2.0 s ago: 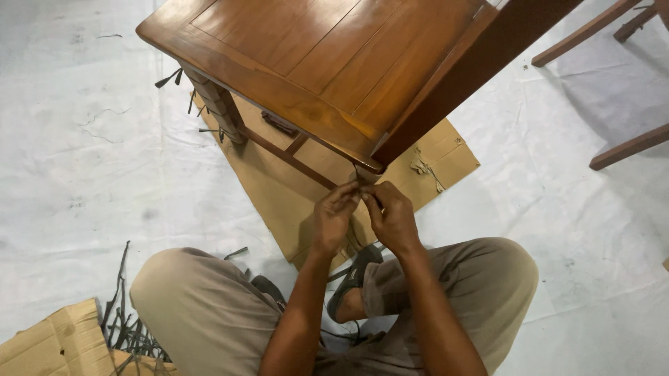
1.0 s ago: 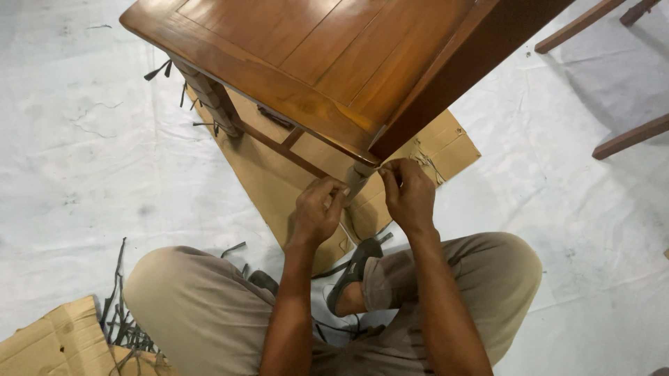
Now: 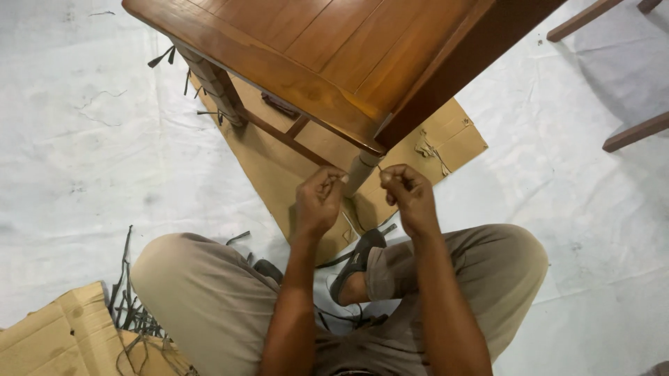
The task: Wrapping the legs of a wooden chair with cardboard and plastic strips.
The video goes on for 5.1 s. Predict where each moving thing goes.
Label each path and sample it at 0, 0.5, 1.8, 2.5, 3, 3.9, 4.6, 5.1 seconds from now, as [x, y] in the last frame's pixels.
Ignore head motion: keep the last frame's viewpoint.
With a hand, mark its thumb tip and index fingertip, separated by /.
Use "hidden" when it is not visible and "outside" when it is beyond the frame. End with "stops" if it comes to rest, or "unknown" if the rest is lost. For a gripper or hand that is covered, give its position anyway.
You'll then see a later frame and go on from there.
left hand: [341, 182]/[347, 179] [360, 182]/[358, 180] [365, 172]/[368, 170] [364, 175]/[369, 170] [359, 172]/[363, 169] [358, 167]/[355, 169] [345, 156]/[350, 163] [335, 161]/[339, 164]
right hand: [383, 176]/[382, 176] [367, 179]/[364, 172] [375, 174]/[373, 174] [374, 176]/[373, 172] [368, 177]/[367, 171] [361, 180]/[364, 174] [378, 179]/[376, 182] [375, 187]/[376, 187]

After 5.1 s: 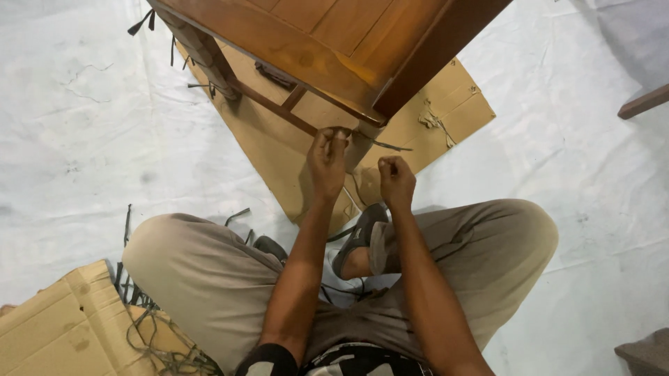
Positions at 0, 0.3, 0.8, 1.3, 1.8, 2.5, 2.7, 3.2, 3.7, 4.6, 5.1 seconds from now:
dark plastic strip: [356, 188] [353, 186] [346, 194] [353, 186] [363, 179] [394, 153] [382, 133] [380, 136] [357, 134] [355, 160] [354, 163]
left hand: [340, 133]/[345, 136] [333, 163]/[332, 176] [345, 189]/[346, 196] [349, 173]/[337, 161] [402, 141]/[356, 113] [376, 146]/[361, 116] [379, 149]/[359, 113] [374, 154]/[358, 122] [342, 142]/[341, 132] [370, 154]/[365, 155] [359, 155]/[359, 159]
right hand: [381, 162]/[382, 162] [347, 203]/[349, 196] [351, 198]/[349, 199] [363, 186]/[365, 188] [368, 184]/[372, 186] [402, 123]/[400, 128] [386, 122]/[383, 127] [381, 131]/[374, 130] [395, 134]/[388, 132] [364, 162]/[363, 160] [364, 167]/[361, 168]

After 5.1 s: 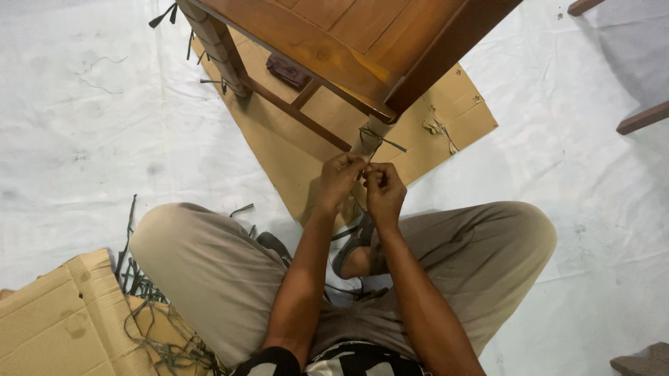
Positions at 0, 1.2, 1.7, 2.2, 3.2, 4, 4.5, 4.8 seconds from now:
dark plastic strip: [367, 162] [365, 156] [363, 155] [366, 151] [369, 151] [372, 148] stops
left hand: [366, 158]/[366, 161] [364, 169]/[362, 162] [356, 166]/[360, 161] [365, 153]/[362, 157] [367, 156]/[368, 150] [357, 156]/[358, 152] [352, 153]/[361, 146] [351, 150]/[360, 145]
right hand: [371, 170]/[368, 170] [368, 157]/[371, 156] [370, 160]/[366, 153] [369, 160]/[367, 156] [374, 158]/[370, 154] [386, 150]/[387, 151] [393, 149]/[388, 144] [379, 156]/[375, 152]

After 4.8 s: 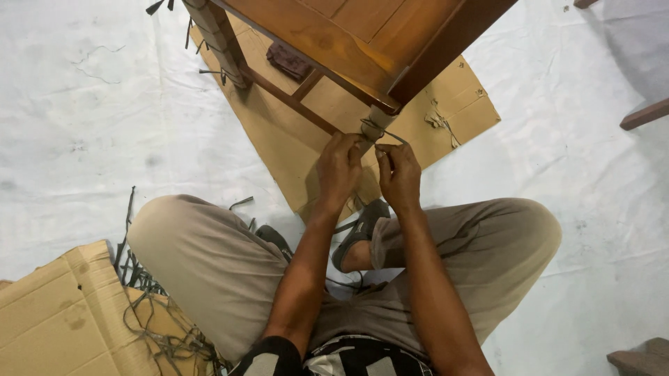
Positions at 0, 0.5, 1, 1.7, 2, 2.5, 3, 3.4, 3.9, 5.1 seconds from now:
left hand: [352, 147]/[361, 141] [358, 159]/[369, 145] [356, 157]/[367, 143] [358, 160]/[366, 155] [369, 157]/[371, 156] [369, 142]/[368, 141] [371, 148]/[371, 144] stops
right hand: [381, 152]/[377, 148] [385, 142]/[387, 141] [389, 139]/[392, 144] [378, 153]/[377, 143] [376, 151]/[373, 144] [376, 149]/[374, 143] [379, 148]/[382, 147] [378, 147]/[377, 143] stops

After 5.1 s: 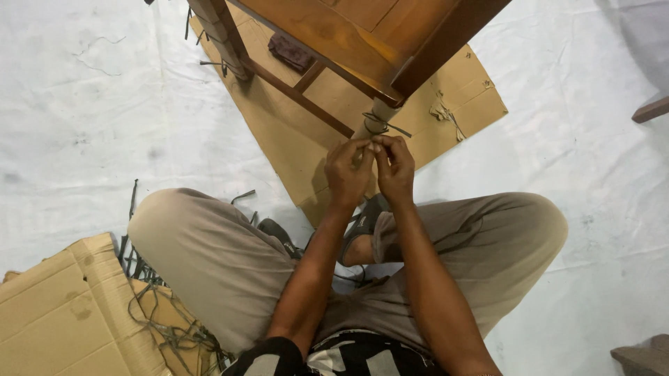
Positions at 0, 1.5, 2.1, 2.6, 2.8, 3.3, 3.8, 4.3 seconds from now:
left hand: [369, 147]/[371, 144] [369, 142]/[373, 137] [366, 138]/[370, 134] [365, 137]/[365, 132] [366, 137]/[364, 131] [378, 139]/[377, 138] [378, 137]/[377, 139] [365, 151]/[362, 149]
right hand: [377, 145]/[373, 138] [379, 147]/[376, 142] [385, 144]/[393, 143] [386, 145]/[396, 151] [387, 149]/[392, 150] [382, 150]/[386, 146] [379, 151]/[386, 147] [365, 171]/[364, 165]

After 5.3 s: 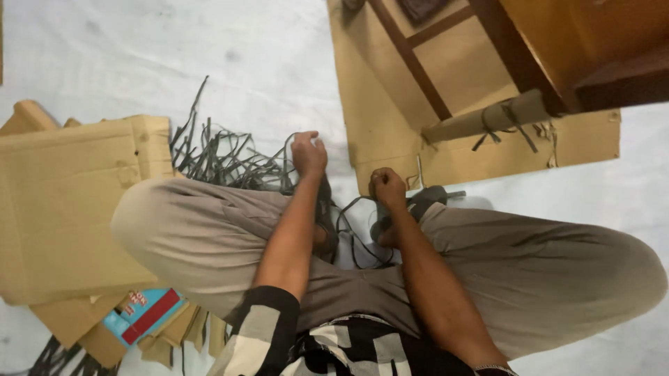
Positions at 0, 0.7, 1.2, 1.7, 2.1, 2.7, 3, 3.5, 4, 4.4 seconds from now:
dark plastic strip: [290, 146] [287, 161] [386, 118] [429, 148] [450, 150] [494, 151] [473, 120] [448, 143] [435, 152] [435, 156]
left hand: [318, 142]/[318, 135] [283, 134]/[282, 136] [387, 138]/[386, 135] [422, 127]/[416, 131] [439, 131]/[428, 142] [460, 116]/[500, 96] [458, 117]/[464, 114] [440, 135]/[435, 137] [435, 143]/[432, 144] [438, 157]/[436, 157]
right hand: [376, 178]/[375, 174] [367, 175]/[368, 173] [403, 141]/[394, 134] [440, 159]/[437, 165] [470, 159]/[460, 161] [488, 124]/[489, 123] [486, 126]/[482, 129] [479, 140]/[470, 147] [445, 147]/[443, 151] [447, 148]/[446, 149]

